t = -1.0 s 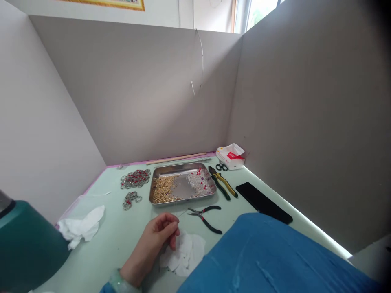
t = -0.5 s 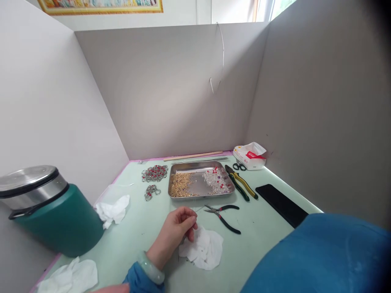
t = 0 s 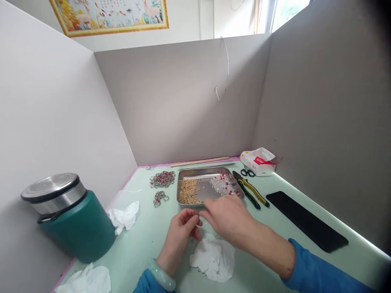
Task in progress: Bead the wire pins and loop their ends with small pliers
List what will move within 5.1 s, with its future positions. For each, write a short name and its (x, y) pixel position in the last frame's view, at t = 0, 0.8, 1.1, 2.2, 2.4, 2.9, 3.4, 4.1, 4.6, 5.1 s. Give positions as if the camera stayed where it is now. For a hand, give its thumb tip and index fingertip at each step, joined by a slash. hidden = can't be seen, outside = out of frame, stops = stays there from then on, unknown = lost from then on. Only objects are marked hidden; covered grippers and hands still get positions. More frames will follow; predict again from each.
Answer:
thin beaded wire piece: (199, 213) (211, 220) (210, 223) (210, 222) (206, 223) (204, 222) (203, 220) (205, 219) (208, 217) (209, 215)
left hand: (201, 217)/(200, 221) (214, 223)/(214, 232) (213, 227)/(214, 238) (209, 223)/(207, 235) (210, 222)/(208, 219) (204, 217)/(201, 221) (198, 213)/(197, 218) (194, 224)/(193, 207) (200, 218)/(195, 207) (201, 216)/(200, 211)
right hand: (202, 213)/(207, 215) (214, 215)/(212, 217) (213, 223)/(211, 222) (210, 223)/(214, 222) (206, 234)/(211, 231) (205, 232)/(209, 230) (208, 227)/(210, 224) (210, 226)/(212, 225) (212, 218)/(213, 218) (215, 214)/(214, 214)

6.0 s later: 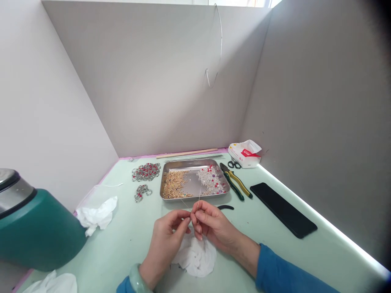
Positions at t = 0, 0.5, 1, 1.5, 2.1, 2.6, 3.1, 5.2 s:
left hand: (190, 219)/(193, 218) (187, 224)/(189, 231) (183, 223)/(185, 235) (188, 220)/(192, 220) (186, 223)/(188, 227) (193, 233)/(197, 239) (184, 215)/(185, 232) (185, 223)/(191, 224)
right hand: (198, 212)/(196, 212) (192, 216)/(192, 215) (202, 208)/(199, 204) (197, 212)/(194, 209) (192, 215)/(190, 213) (201, 203)/(198, 201) (200, 208)/(196, 203) (230, 163)/(233, 161)

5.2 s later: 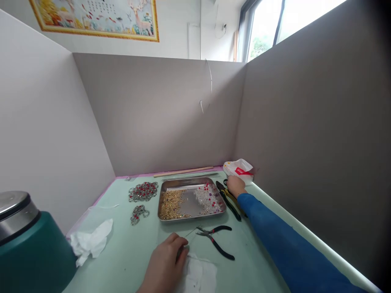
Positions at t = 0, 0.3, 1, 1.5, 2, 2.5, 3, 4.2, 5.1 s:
thin beaded wire piece: (187, 237) (185, 237) (182, 230) (206, 217) (210, 215) (210, 217) (209, 217) (209, 215) (210, 214)
black-handled scissors: (226, 181) (218, 190) (179, 233) (188, 239) (196, 234) (192, 233) stops
left hand: (183, 246)/(190, 246) (182, 238)/(187, 243) (184, 231)/(183, 214) (191, 243)/(191, 228) (185, 249)/(192, 232) (179, 245)/(187, 227) (176, 243)/(186, 227) (177, 240)/(187, 225) (179, 243)/(186, 226)

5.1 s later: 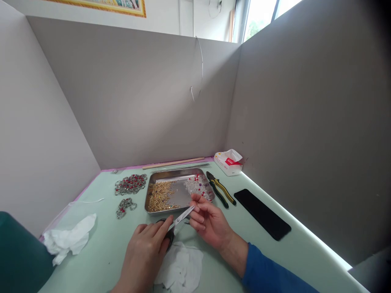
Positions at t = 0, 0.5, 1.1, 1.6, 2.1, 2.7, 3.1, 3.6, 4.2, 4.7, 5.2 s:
thin beaded wire piece: (196, 204) (198, 204) (197, 205) (195, 205) (196, 205) (195, 205) (195, 205) (195, 206) (197, 205) (191, 210) (158, 230)
black-handled scissors: (173, 225) (174, 223) (174, 224) (174, 223) (173, 223) (173, 224) (173, 223) (173, 224) (177, 226) (169, 218) (150, 218)
left hand: (165, 234)/(173, 218) (166, 234)/(171, 215) (164, 234)/(172, 218) (162, 232)/(172, 216) (163, 231)/(171, 216) (164, 232)/(171, 218) (164, 233)/(171, 217) (164, 232)/(172, 216) (166, 235)/(175, 222) (166, 231)/(165, 211) (145, 224)/(150, 209)
right hand: (199, 208)/(194, 197) (199, 207)/(195, 197) (199, 208)/(195, 197) (199, 209)/(195, 199) (198, 209)/(195, 199) (197, 209)/(194, 199) (198, 209)/(194, 199) (197, 210)/(193, 200) (199, 209)/(195, 199) (195, 210)/(192, 203) (163, 228)/(166, 235)

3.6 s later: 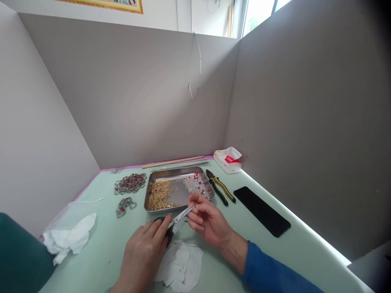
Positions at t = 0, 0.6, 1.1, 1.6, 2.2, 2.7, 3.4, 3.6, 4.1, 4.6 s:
thin beaded wire piece: (194, 204) (196, 204) (190, 209) (158, 229) (169, 227) (167, 229) (168, 228) (167, 228) (172, 225) (171, 225)
black-handled scissors: (172, 223) (176, 225) (168, 217) (149, 217) (188, 166) (198, 169) (213, 173) stops
left hand: (164, 231)/(171, 215) (165, 234)/(174, 220) (166, 230)/(165, 210) (145, 224)/(149, 208) (163, 231)/(167, 212) (157, 231)/(164, 232) (161, 231)/(168, 232) (160, 229)/(163, 238) (177, 226)/(176, 236) (171, 220)/(172, 216)
right hand: (196, 208)/(192, 199) (198, 207)/(194, 198) (194, 209)/(191, 201) (162, 227)/(165, 234) (195, 171)/(195, 171) unknown

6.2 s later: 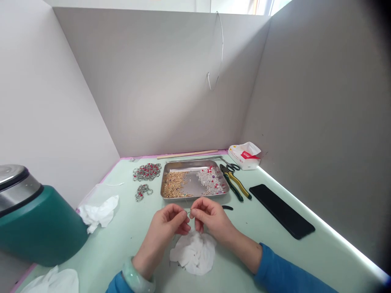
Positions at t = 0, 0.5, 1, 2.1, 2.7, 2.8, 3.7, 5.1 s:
left hand: (188, 211)/(187, 219) (191, 213)/(189, 217) (189, 213)/(185, 217) (188, 211)/(185, 213) (191, 212)/(191, 216) (192, 213)/(192, 218) (191, 210)/(191, 222) (191, 216)/(188, 229)

